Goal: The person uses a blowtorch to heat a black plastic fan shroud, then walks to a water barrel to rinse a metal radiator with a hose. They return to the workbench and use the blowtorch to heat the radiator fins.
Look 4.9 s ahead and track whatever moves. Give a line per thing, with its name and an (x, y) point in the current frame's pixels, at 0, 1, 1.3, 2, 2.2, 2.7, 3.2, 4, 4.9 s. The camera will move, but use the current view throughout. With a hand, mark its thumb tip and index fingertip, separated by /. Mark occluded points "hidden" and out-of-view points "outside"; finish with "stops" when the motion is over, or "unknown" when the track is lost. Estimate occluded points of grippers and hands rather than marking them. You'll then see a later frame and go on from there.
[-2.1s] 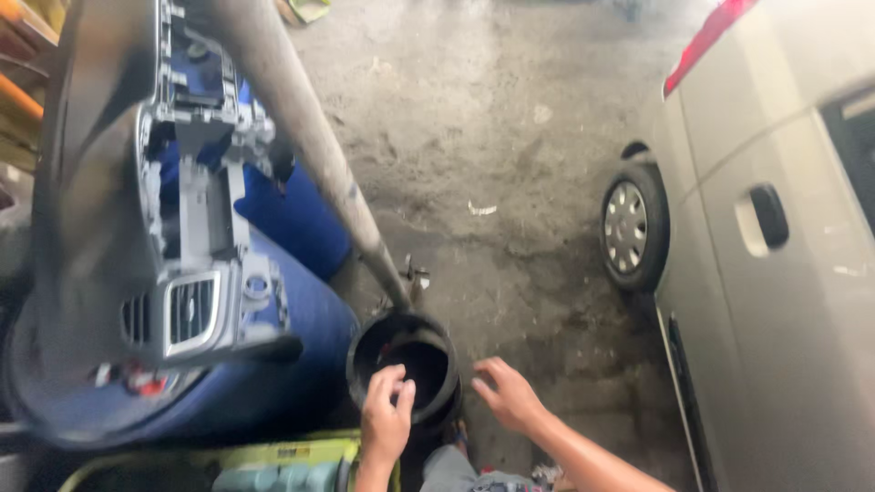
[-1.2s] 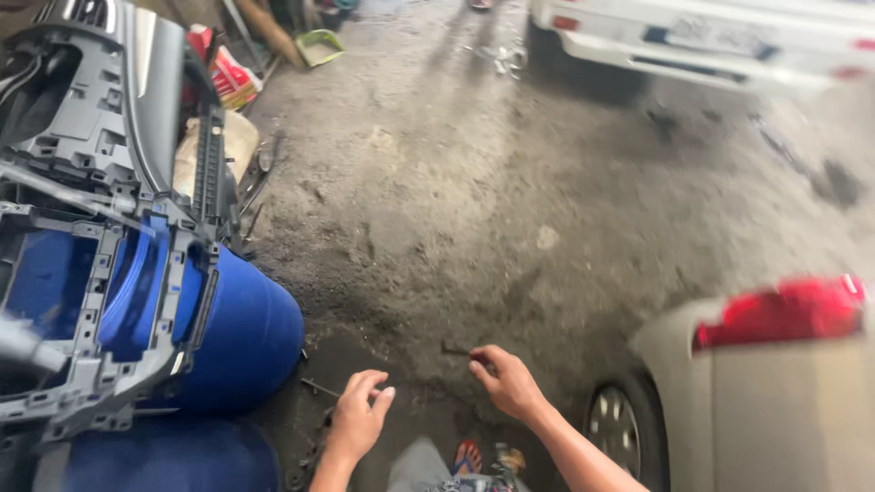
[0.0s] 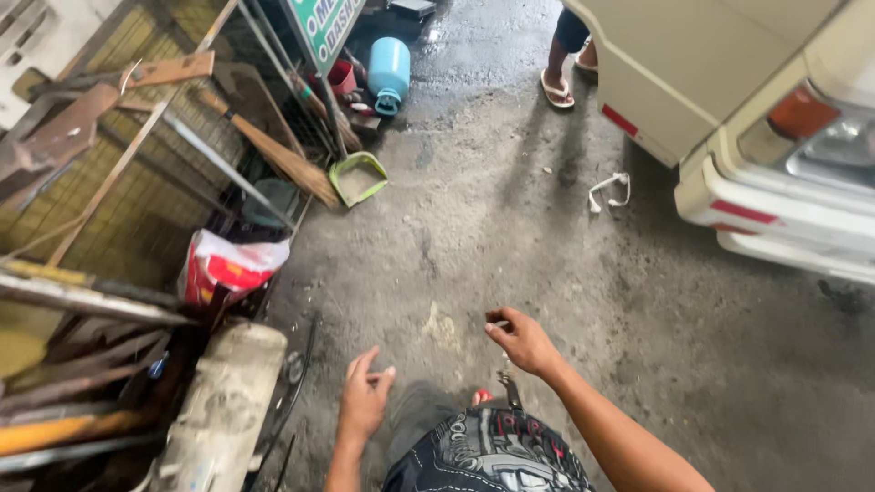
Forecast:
left hand: (390, 371)/(375, 350) (366, 20)/(362, 18) outside outside outside outside outside outside outside
right hand: (488, 329)/(490, 316) (412, 18)/(415, 24) outside outside outside outside outside outside outside

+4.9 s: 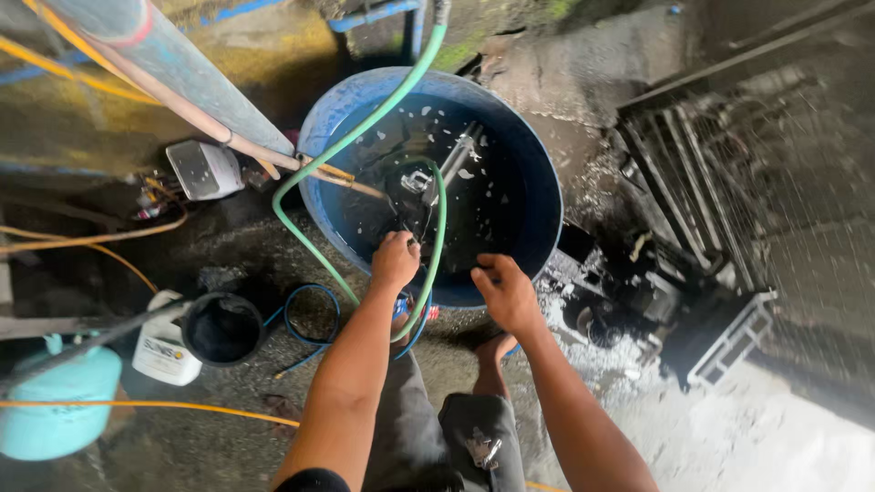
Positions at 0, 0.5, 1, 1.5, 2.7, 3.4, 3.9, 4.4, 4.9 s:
silver finned radiator core with pipes: (448, 164) (448, 164) (462, 165) (462, 164) (453, 163) (449, 174) (442, 183) (437, 159) (439, 140)
green garden hose: (440, 232) (440, 232) (440, 232) (440, 232) (377, 251) (374, 254) (370, 253) (384, 247) (383, 239)
left hand: (418, 244)/(410, 235) (395, 240)/(386, 241) (397, 233)/(387, 237) (406, 234)/(391, 237) (398, 239)/(390, 225) (400, 237)/(392, 222) stops
right hand: (477, 272)/(484, 258) (449, 193)/(458, 195) (448, 175)/(455, 183) (464, 180)/(456, 182) (436, 176)/(469, 171) (464, 180)/(469, 182) (393, 213)/(404, 200) (434, 161)/(431, 169) (431, 154)/(435, 172)

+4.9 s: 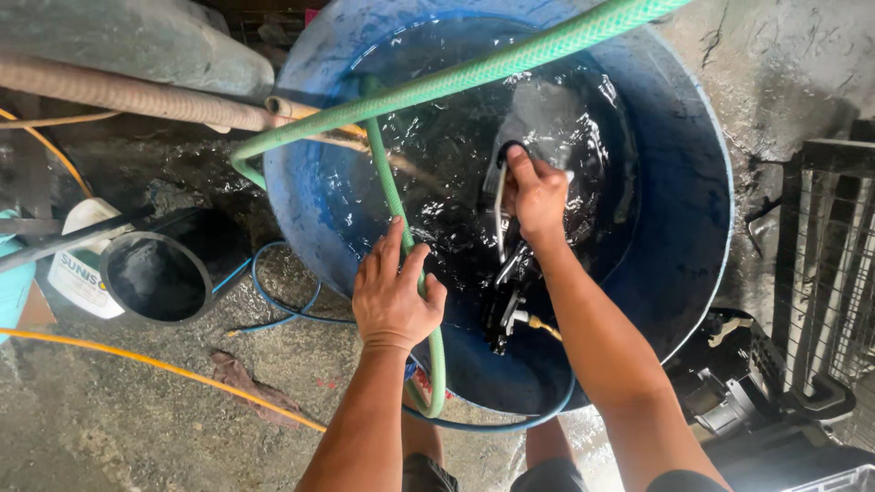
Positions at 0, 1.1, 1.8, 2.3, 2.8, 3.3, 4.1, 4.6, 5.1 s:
silver finned radiator core with pipes: (540, 134) (502, 133) (504, 140) (519, 138) (499, 143) (488, 136) (499, 132) stops
right hand: (514, 149)/(510, 179) (449, 201)/(452, 228) (465, 192)/(474, 206) (464, 204)/(527, 236) (493, 202)/(484, 199) (496, 182)/(472, 191) (493, 185)/(497, 194) (494, 191)/(510, 187) (497, 187)/(496, 193)

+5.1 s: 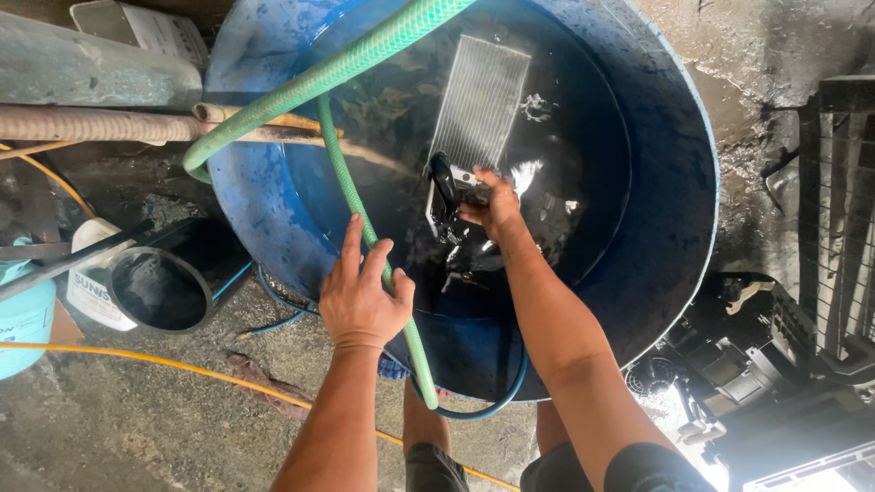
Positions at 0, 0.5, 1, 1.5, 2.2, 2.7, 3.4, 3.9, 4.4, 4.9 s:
green garden hose: (357, 208) (358, 208) (362, 216) (341, 224) (335, 218) (330, 216) stops
left hand: (397, 273)/(389, 245) (398, 273)/(390, 245) (396, 270)/(389, 239) (386, 283)/(370, 247) (379, 278)/(359, 244) stops
right hand: (478, 167)/(482, 172) (478, 169)/(485, 173) (479, 169)/(498, 168) (479, 172)/(506, 166) (467, 178)/(502, 161) (462, 171)/(491, 161) (471, 172)/(497, 164) (466, 170)/(501, 162) stops

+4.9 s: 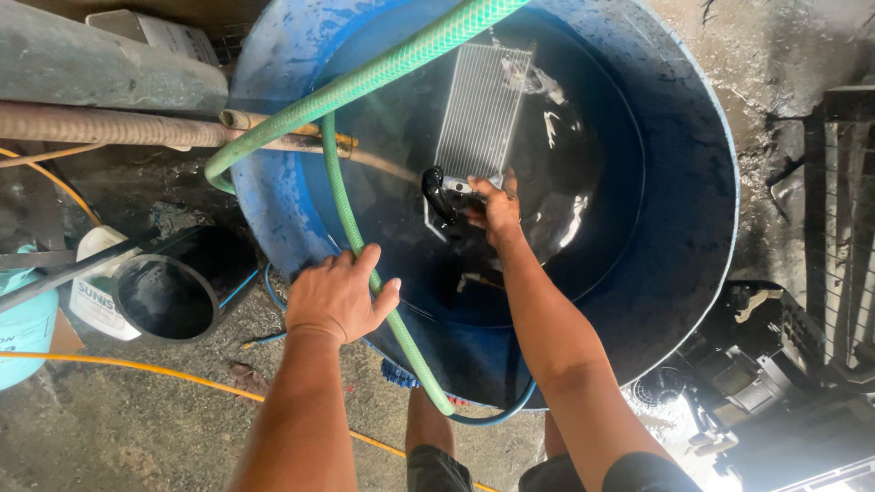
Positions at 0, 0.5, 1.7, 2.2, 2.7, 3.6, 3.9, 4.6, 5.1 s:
silver finned radiator core with pipes: (481, 115) (481, 112) (474, 115) (479, 116) (483, 116) (484, 117) (481, 116) (470, 113) (461, 111)
right hand: (473, 180)/(509, 168) (474, 179)/(510, 167) (467, 175)/(506, 165) (475, 169)/(481, 177) (479, 172)/(478, 177) (479, 171)/(498, 173) (478, 172)/(498, 172) (470, 175)/(501, 164) (461, 173)/(497, 163)

